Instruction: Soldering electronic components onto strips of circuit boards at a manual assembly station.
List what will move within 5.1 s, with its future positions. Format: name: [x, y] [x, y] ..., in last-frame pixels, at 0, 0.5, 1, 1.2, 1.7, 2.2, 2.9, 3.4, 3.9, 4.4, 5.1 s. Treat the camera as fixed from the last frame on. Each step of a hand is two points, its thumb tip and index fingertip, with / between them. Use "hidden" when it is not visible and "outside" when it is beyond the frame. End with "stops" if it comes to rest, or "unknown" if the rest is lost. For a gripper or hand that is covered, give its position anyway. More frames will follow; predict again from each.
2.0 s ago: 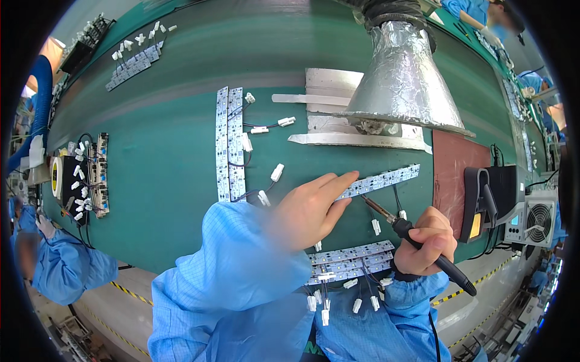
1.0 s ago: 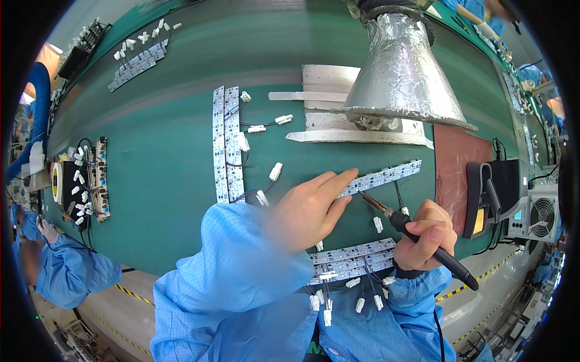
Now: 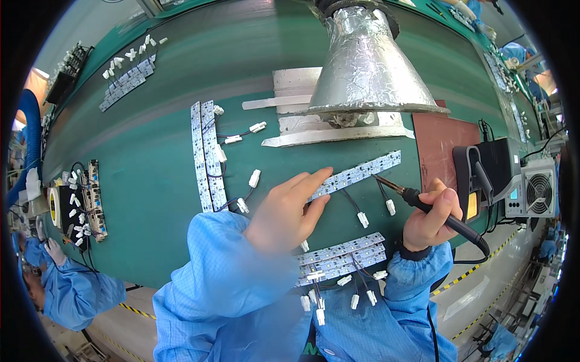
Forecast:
black-handled soldering iron: [431, 208] [430, 207] [452, 193] [451, 192] [450, 192] [451, 192] [455, 187] [455, 186] [452, 191] stops
white circuit board strip: [339, 181] [339, 181] [342, 179] [343, 178] [345, 178] [345, 178] [246, 214] [192, 162] stops
bunch of wired circuit board strips: [127, 82] [127, 82] [127, 82] [127, 82] [127, 82] [127, 82] [127, 82] [127, 82] [163, 59] [186, 35] [179, 35]
left hand: [325, 200]/[330, 172] [324, 199]/[328, 171] [325, 198]/[328, 171] [322, 198]/[326, 169] [319, 198]/[324, 170] [319, 199]/[324, 171] [228, 249]/[215, 221] [202, 196]/[189, 176] [156, 76]/[147, 76] [202, 43]/[171, 31] [186, 49]/[172, 42]
right hand: [450, 190]/[425, 201] [449, 189]/[423, 198] [475, 180]/[455, 185] [469, 174]/[449, 181] [467, 173]/[443, 179] [469, 174]/[447, 181] [476, 179]/[456, 176] [474, 176]/[454, 174] [469, 181]/[451, 180] [465, 184]/[453, 181] [465, 183]/[449, 185]

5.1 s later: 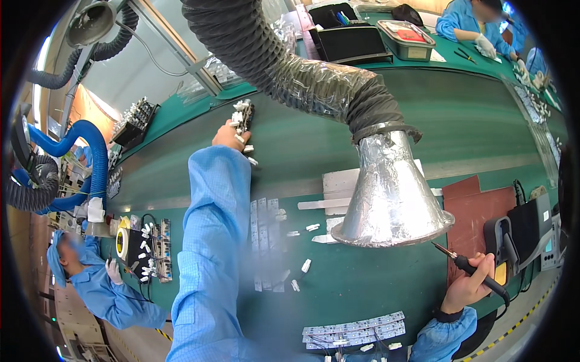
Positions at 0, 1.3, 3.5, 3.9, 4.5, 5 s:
black-handled soldering iron: [472, 271] [473, 262] hidden hidden [405, 316] [391, 317]
bunch of wired circuit board strips: [241, 125] [351, 315] [359, 309] stops
left hand: [248, 134]/[235, 126] [327, 318]/[345, 293] [351, 288]/[355, 266] [349, 287]/[355, 263] [334, 291]/[340, 269] [334, 293]/[342, 272]
right hand: [488, 259]/[473, 263] [490, 246]/[470, 253] unknown

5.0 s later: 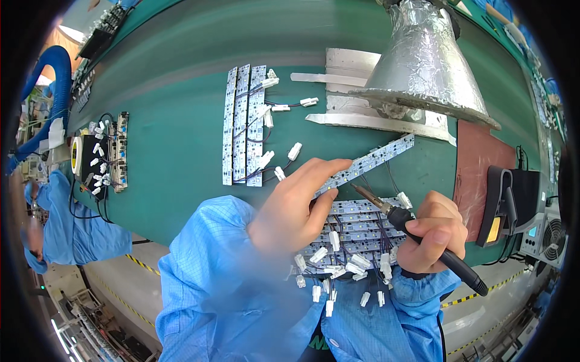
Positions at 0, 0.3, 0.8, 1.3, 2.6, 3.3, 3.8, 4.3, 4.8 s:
black-handled soldering iron: [417, 233] [415, 230] [414, 229] [414, 226] [446, 197] [469, 189] [467, 185] stops
right hand: [440, 227]/[420, 225] [435, 222]/[416, 222] [434, 219]/[414, 219] [437, 218]/[417, 217] [465, 180]/[442, 188] [491, 175]/[471, 175] [484, 165]/[460, 171] stops

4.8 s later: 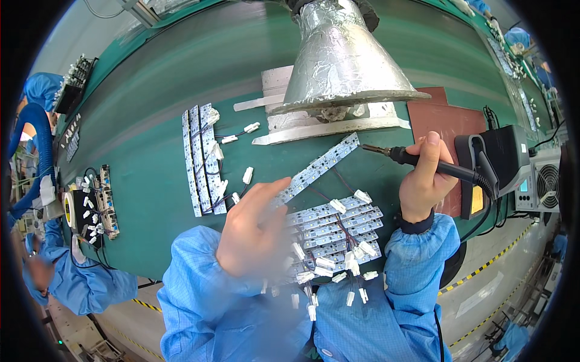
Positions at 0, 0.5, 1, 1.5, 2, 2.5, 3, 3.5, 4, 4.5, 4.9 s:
black-handled soldering iron: [421, 162] [436, 158] [419, 155] [420, 150] [451, 152] [444, 152] [448, 149] [448, 149] [448, 150] [448, 150] [446, 146]
white circuit board strip: [305, 177] [309, 171] [295, 183] [333, 148] [342, 151] [327, 178] [308, 180] [167, 158] [185, 160] stops
left hand: [282, 210]/[286, 182] [282, 208]/[286, 180] [289, 211]/[281, 182] [336, 167]/[322, 144] [359, 160]/[362, 134] [350, 191]/[351, 159] [312, 202]/[316, 172] [182, 176]/[172, 158] [188, 173]/[183, 158] [182, 174]/[176, 161] [188, 174]/[182, 159]
right hand: [432, 136]/[410, 150] [446, 133]/[424, 149] [433, 136]/[412, 148] [435, 132]/[415, 143] [464, 130]/[440, 140] [459, 131]/[435, 142] [464, 131]/[439, 139] [465, 131]/[441, 140] [463, 130]/[440, 140] stops

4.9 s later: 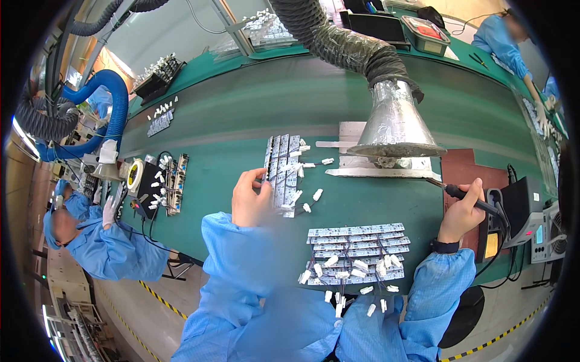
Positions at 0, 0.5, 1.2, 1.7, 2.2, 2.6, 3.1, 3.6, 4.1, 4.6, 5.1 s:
black-handled soldering iron: [466, 196] [454, 199] [459, 201] [461, 209] [407, 237] [401, 233] [400, 234] [422, 228] [430, 218] stops
left hand: [266, 184]/[264, 171] [275, 194]/[274, 184] [337, 244]/[339, 229] [355, 215]/[361, 195] [351, 219]/[359, 200] [351, 218]/[359, 198] [351, 219]/[359, 199] [351, 220]/[358, 199] stops
right hand: [479, 181]/[461, 190] [469, 183]/[451, 191] [472, 186]/[453, 193] [481, 202]/[462, 208] [422, 226]/[409, 234] [412, 221]/[404, 231] [412, 222]/[403, 230] [441, 217]/[426, 228] [444, 200]/[429, 215] stops

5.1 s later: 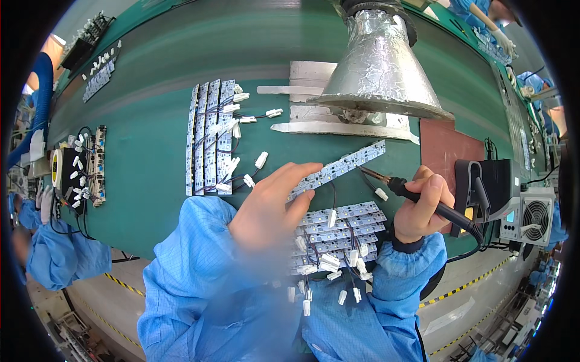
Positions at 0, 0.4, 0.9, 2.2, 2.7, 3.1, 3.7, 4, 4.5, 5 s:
black-handled soldering iron: [416, 196] [439, 186] [439, 179] [445, 178] [453, 177] stops
white circuit board strip: [326, 174] [327, 172] [329, 171] [329, 170] [348, 190] [355, 212] [352, 221] [347, 238] [344, 242] [341, 244]
left hand: [308, 193]/[314, 166] [307, 193]/[313, 166] [305, 193]/[312, 168] [302, 194]/[310, 169] [298, 204]/[309, 178] [300, 215]/[312, 201] [306, 229]/[312, 227] [281, 211]/[294, 213] [271, 206]/[285, 207] [270, 202]/[284, 204]
right hand: [435, 178]/[411, 188] [461, 168]/[439, 176] [454, 159]/[433, 169] [466, 162]/[441, 169] [474, 163]/[449, 168] stops

